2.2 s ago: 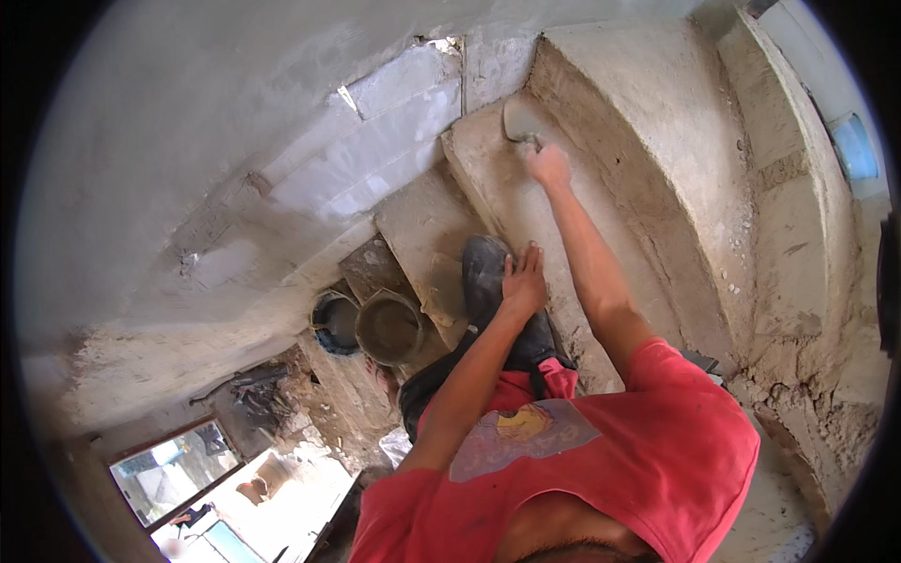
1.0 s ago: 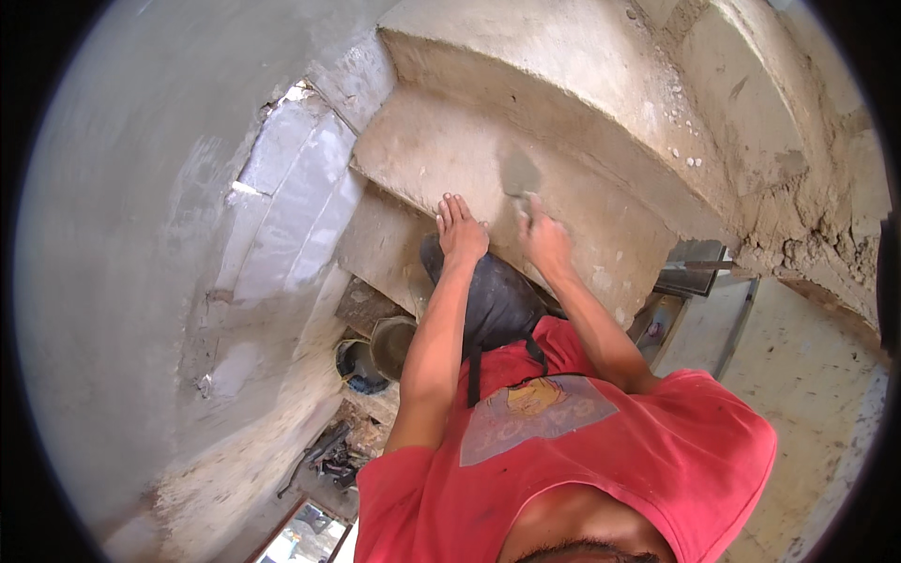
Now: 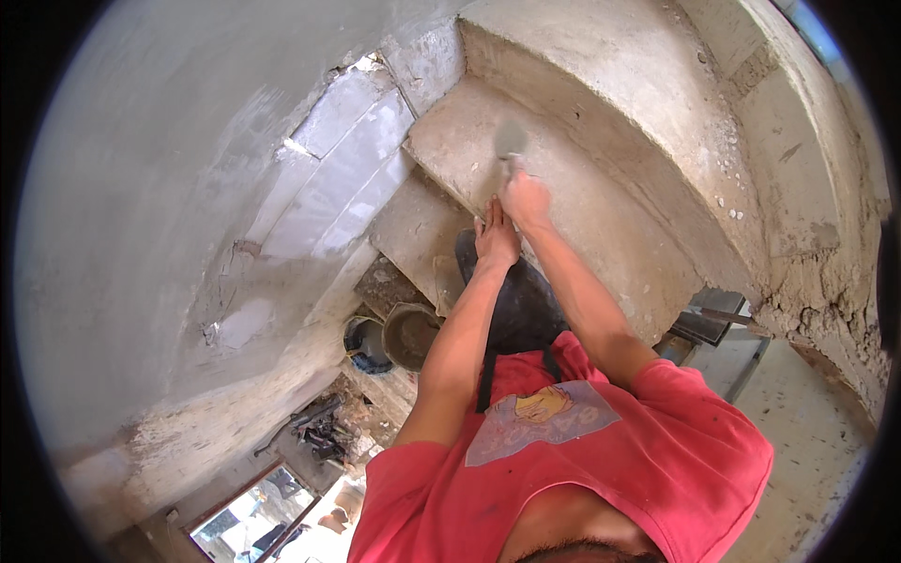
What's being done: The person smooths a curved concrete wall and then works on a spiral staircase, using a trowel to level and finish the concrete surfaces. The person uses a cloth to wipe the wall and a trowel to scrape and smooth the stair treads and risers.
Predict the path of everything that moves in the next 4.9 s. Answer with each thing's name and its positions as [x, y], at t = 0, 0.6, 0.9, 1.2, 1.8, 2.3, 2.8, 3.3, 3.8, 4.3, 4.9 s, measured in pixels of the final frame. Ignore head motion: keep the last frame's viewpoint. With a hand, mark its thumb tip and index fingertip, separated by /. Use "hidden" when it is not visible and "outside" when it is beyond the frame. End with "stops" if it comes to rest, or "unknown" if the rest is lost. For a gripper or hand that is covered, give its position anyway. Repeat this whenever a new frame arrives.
metal masonry trowel: [510, 144] [498, 164] [522, 173] [574, 191] [686, 272] [703, 288] [707, 298] [705, 297] [705, 297] [686, 291] [696, 285]
left hand: [513, 233]/[502, 200] [518, 234]/[498, 198] [515, 235]/[492, 200] [530, 237]/[508, 202] [565, 250]/[545, 209] [617, 310]/[608, 260] unknown
right hand: [503, 172]/[513, 158] [515, 194]/[523, 175] [542, 209]/[551, 191] [585, 251]/[600, 229] [686, 311]/[702, 304] [700, 312]/[712, 303] [702, 316]/[712, 309] [703, 315]/[713, 307] [705, 315]/[715, 304] [693, 325]/[703, 316] [695, 318]/[705, 313]

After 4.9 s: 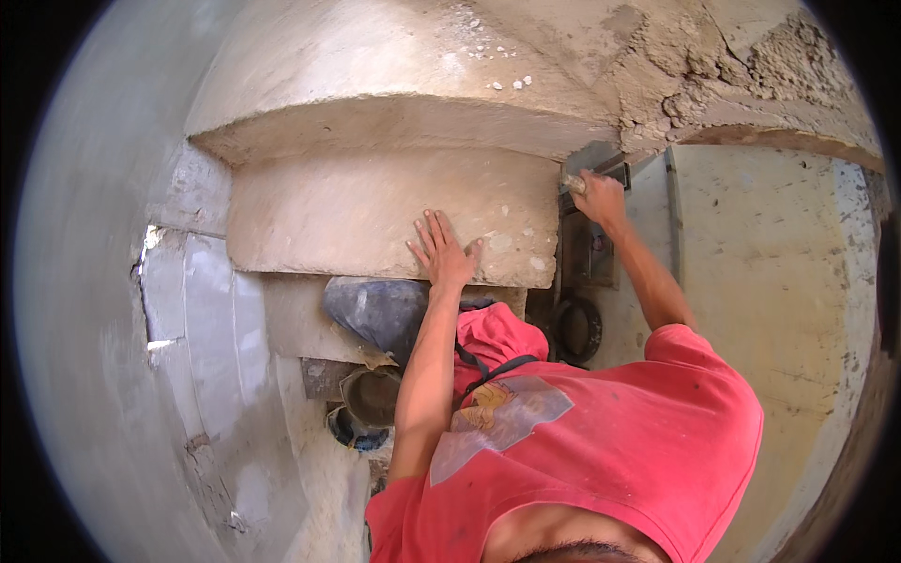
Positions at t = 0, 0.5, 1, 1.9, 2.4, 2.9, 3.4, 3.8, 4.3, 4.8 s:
metal masonry trowel: [553, 166] [502, 145] [489, 146] [488, 150] [443, 132] [394, 125] [397, 141] [385, 136] [381, 146] [389, 149]
right hand: [575, 193]/[581, 181] [543, 172]/[547, 153] [534, 174]/[536, 155] [527, 179]/[533, 164] [471, 174]/[489, 157] [435, 171]/[445, 144] [434, 166]/[442, 143] [435, 163]/[446, 148] [439, 166]/[449, 157] [442, 191]/[447, 180]

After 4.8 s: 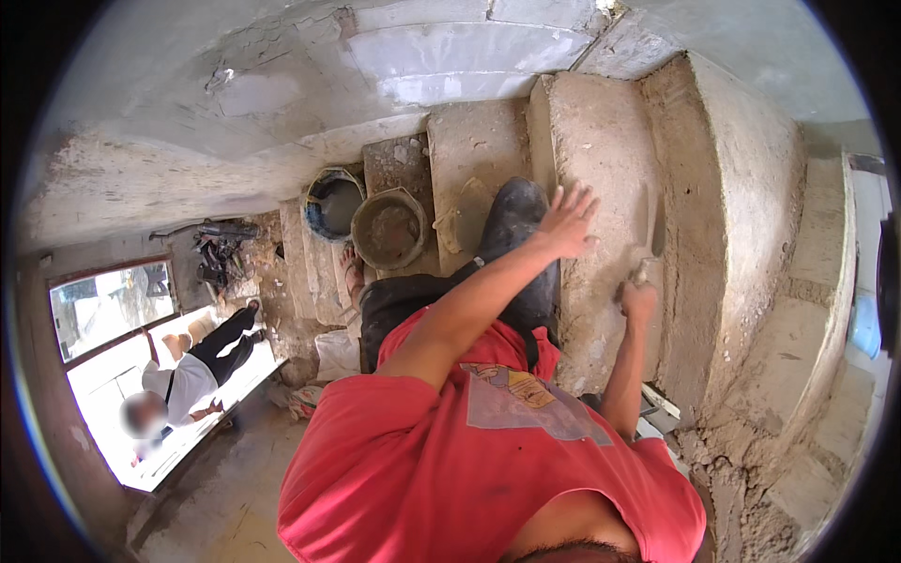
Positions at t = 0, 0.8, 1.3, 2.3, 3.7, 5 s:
metal masonry trowel: [655, 235] [715, 241] [610, 287] [602, 145] [579, 184] hidden
left hand: [596, 242]/[594, 197] [456, 195]/[441, 170] [558, 191]/[545, 190] [554, 179]/[543, 173] [541, 187]/[544, 193] unknown
right hand: [623, 286]/[628, 287] [662, 280]/[649, 286] [591, 296]/[599, 296] [602, 172]/[607, 170] [590, 224]/[591, 212] [457, 266]/[455, 273]

